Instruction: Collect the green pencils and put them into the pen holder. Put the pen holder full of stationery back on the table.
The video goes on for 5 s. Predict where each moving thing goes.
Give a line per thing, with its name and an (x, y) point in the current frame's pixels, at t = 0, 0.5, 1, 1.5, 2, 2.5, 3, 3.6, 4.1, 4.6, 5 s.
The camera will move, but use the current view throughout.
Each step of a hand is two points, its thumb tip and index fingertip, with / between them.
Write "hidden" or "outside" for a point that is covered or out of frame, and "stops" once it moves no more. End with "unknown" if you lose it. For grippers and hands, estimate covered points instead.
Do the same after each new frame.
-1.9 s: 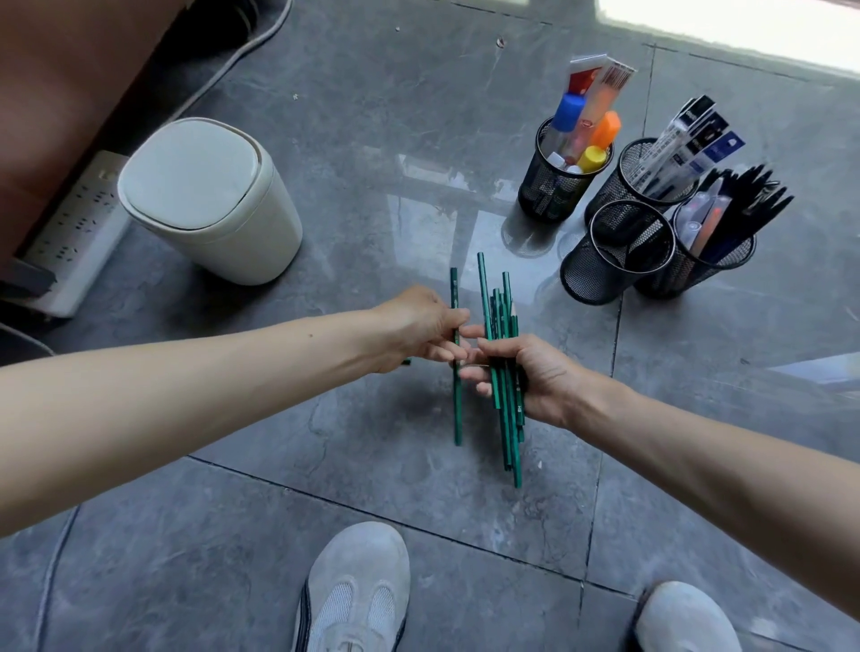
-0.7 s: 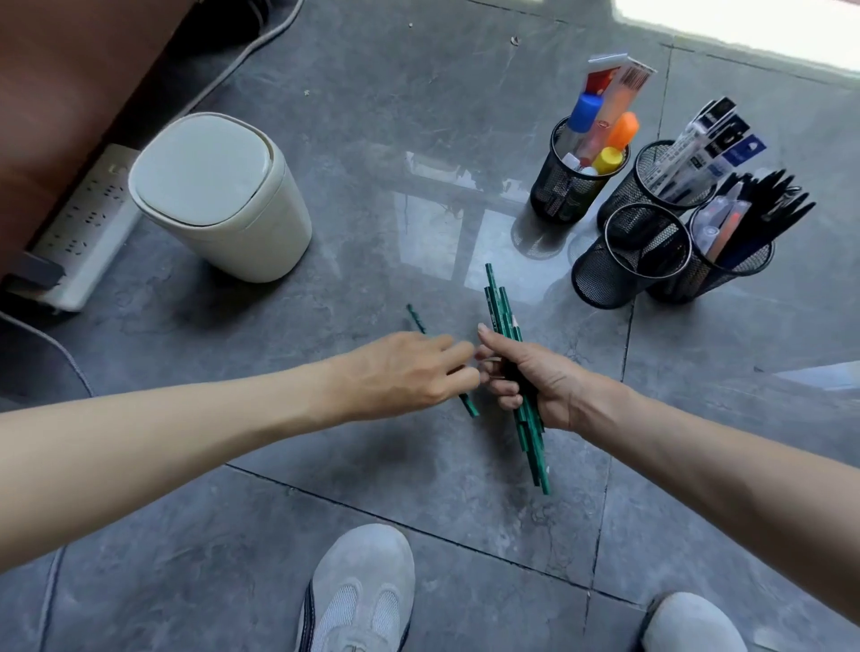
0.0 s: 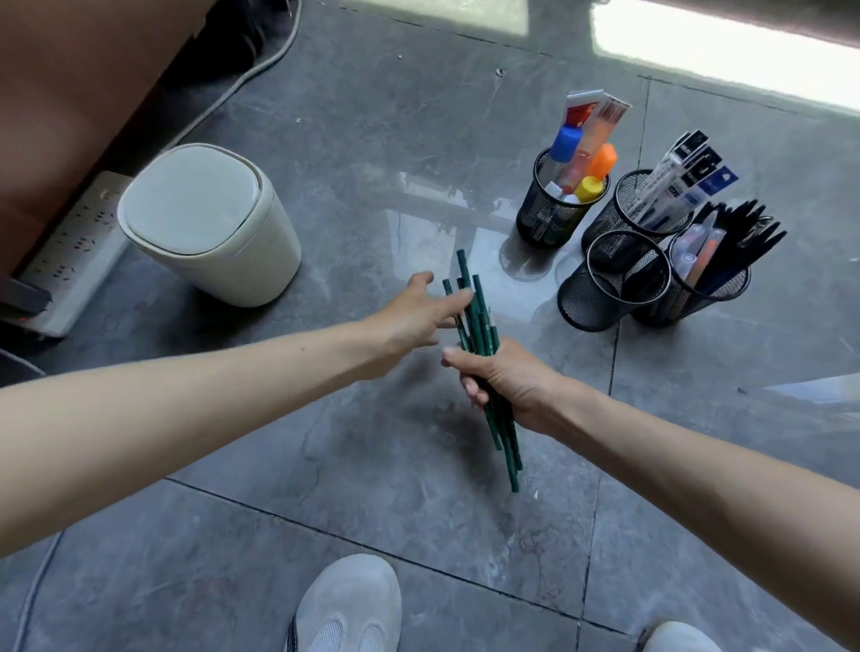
bunch of green pencils: (488, 371) (497, 298) (502, 329) (512, 321) (661, 166) (654, 240) (634, 239) (634, 239) (634, 239) (583, 209) (551, 201)
mesh holder with glue and highlighters: (556, 203) (556, 203) (556, 203) (556, 203) (556, 203) (556, 203) (556, 203) (556, 203) (564, 206) (507, 216) (485, 207)
black mesh pencil holder with divider: (613, 281) (613, 281) (613, 281) (613, 281) (613, 281) (613, 281) (613, 281) (613, 281) (618, 277) (581, 248) (558, 235)
left hand: (472, 295)/(438, 273) (507, 251)/(524, 211) (527, 304)/(538, 265) (556, 308)/(531, 207) (700, 152)/(695, 129) (685, 221)/(678, 217) (629, 200)/(614, 178) (544, 239)/(562, 204) (572, 213)/(552, 218) (509, 227)/(486, 233) (484, 223)/(464, 225)
right hand: (441, 351)/(446, 364) (468, 301)/(479, 316) (469, 325)/(472, 325) (496, 321)/(488, 324) (626, 171)/(621, 176) (613, 232)/(622, 208) (636, 249)/(688, 198) (642, 313)/(647, 302) (588, 315)/(611, 294) (553, 260)/(605, 226) (537, 258)/(583, 207)

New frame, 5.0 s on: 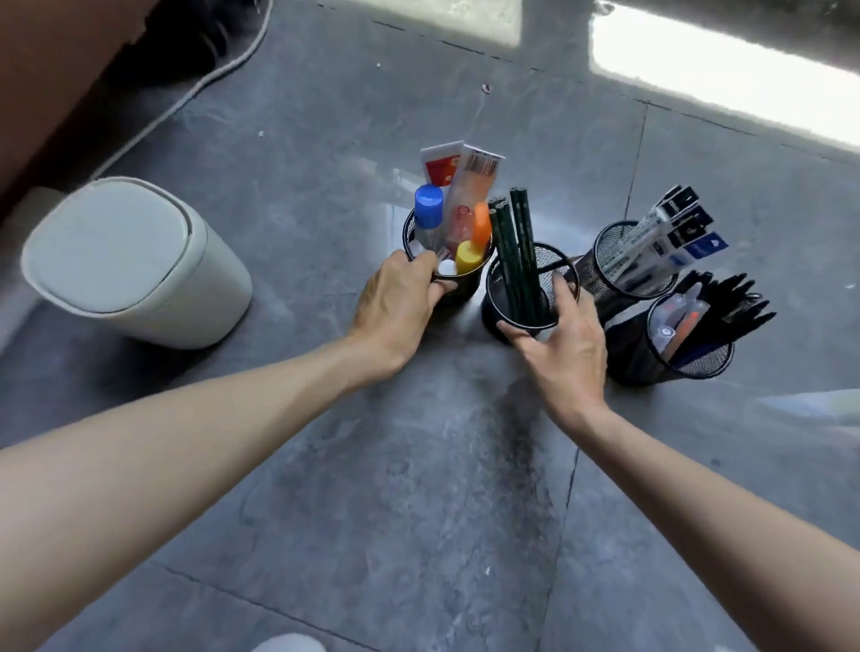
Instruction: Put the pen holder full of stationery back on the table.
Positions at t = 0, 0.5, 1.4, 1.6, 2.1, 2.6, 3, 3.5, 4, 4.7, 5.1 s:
bunch of green pencils: (519, 262) (609, 264) hidden hidden hidden hidden hidden hidden hidden hidden hidden
mesh holder with glue and highlighters: (450, 258) (418, 300) hidden hidden hidden hidden hidden hidden hidden hidden hidden
black mesh pencil holder with divider: (528, 294) (625, 332) hidden hidden hidden hidden hidden hidden hidden hidden hidden
left hand: (448, 276)/(426, 276) (400, 363)/(378, 351) unknown
right hand: (503, 318)/(558, 264) (571, 391)/(612, 348) unknown

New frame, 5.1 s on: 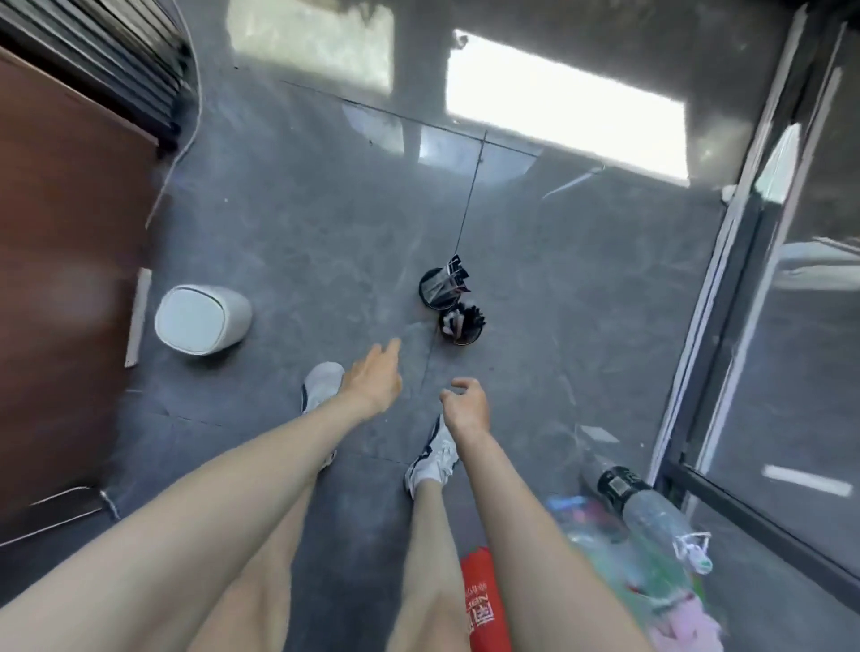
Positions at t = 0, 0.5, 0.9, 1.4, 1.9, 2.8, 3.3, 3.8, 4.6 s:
mesh holder with refill packs: (439, 288) (439, 288) (437, 292) (419, 289) (390, 206) hidden hidden hidden hidden
mesh holder with black pens: (460, 325) (460, 325) (459, 330) (482, 330) (626, 335) hidden hidden hidden hidden
left hand: (392, 370)/(395, 343) (424, 301)/(410, 290) (422, 293)/(420, 287) (403, 296)/(408, 293) (339, 237)/(362, 212) unknown
right hand: (443, 394)/(451, 383) (456, 347)/(486, 344) (461, 343)/(462, 324) (486, 333)/(482, 323) (612, 313)/(615, 319) unknown

